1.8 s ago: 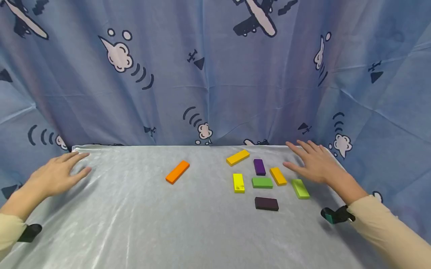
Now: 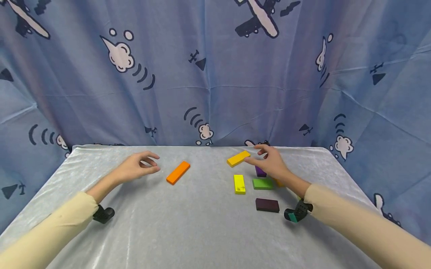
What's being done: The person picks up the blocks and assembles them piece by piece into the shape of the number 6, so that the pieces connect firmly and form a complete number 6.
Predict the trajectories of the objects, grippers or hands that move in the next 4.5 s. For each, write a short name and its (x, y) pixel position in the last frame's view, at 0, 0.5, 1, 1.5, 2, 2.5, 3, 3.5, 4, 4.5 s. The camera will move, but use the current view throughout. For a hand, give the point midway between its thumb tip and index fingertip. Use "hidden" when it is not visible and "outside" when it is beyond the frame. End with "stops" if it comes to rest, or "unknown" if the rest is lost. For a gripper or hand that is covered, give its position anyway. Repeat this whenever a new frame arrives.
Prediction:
long golden yellow block: (239, 158) (239, 158) (239, 158) (239, 158) (239, 158) (239, 158) (239, 157) (238, 156) (237, 153) (233, 151)
left hand: (167, 164) (177, 168) (181, 169) (182, 170) (182, 170) (183, 171) stops
right hand: (257, 154) (251, 158) (248, 157) (248, 157) (248, 157) (247, 157) (247, 157) (247, 154) (245, 153) (241, 151)

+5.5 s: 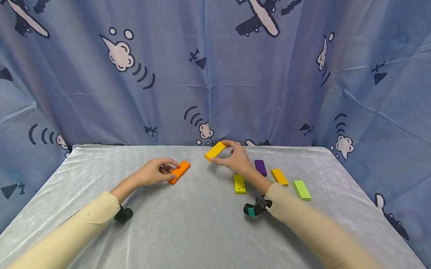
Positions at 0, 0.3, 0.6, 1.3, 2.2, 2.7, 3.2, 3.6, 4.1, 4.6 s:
long golden yellow block: (215, 151) (208, 153) (205, 153) (199, 153) (198, 154) stops
right hand: (224, 150) (218, 152) (213, 153) (207, 152) stops

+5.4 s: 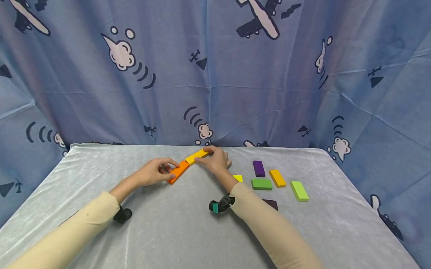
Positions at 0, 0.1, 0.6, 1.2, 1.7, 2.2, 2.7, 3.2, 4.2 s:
right hand: (207, 154) (207, 154) (213, 147) (232, 149) (250, 152) (261, 161) (270, 171) (274, 180) (271, 185)

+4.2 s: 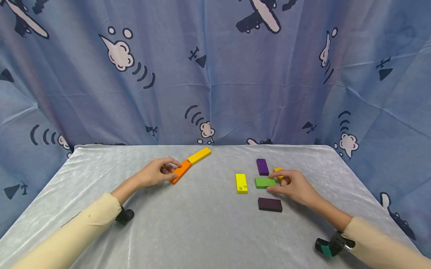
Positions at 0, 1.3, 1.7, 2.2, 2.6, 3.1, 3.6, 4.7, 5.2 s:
green block: (265, 182) (260, 179) (251, 177) (235, 174) (224, 175) (212, 177) (200, 180) (186, 186) (184, 186)
right hand: (274, 184) (268, 180) (261, 178) (246, 174) (235, 175) (223, 176) (210, 180) (196, 185) (193, 184)

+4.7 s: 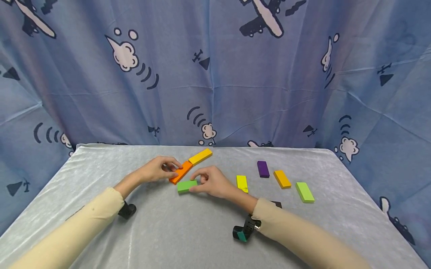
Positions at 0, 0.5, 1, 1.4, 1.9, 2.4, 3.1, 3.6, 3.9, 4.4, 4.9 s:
right hand: (197, 186) (195, 185) (194, 185) (194, 185) (194, 185) (199, 180) (225, 176) (244, 173) (254, 173) (264, 178) (263, 181)

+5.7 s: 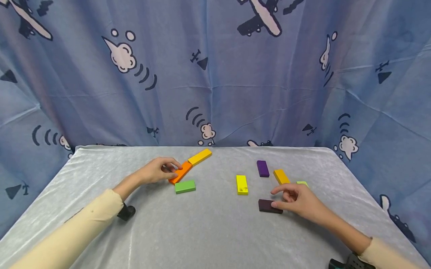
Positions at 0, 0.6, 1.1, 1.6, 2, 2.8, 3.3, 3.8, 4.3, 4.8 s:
dark brown block: (271, 206) (271, 206) (271, 206) (268, 199) (258, 192) (240, 190) (230, 189) (220, 188) (214, 187) (208, 185)
right hand: (279, 199) (279, 204) (279, 205) (277, 201) (267, 194) (250, 191) (239, 189) (229, 189) (223, 187) (217, 185)

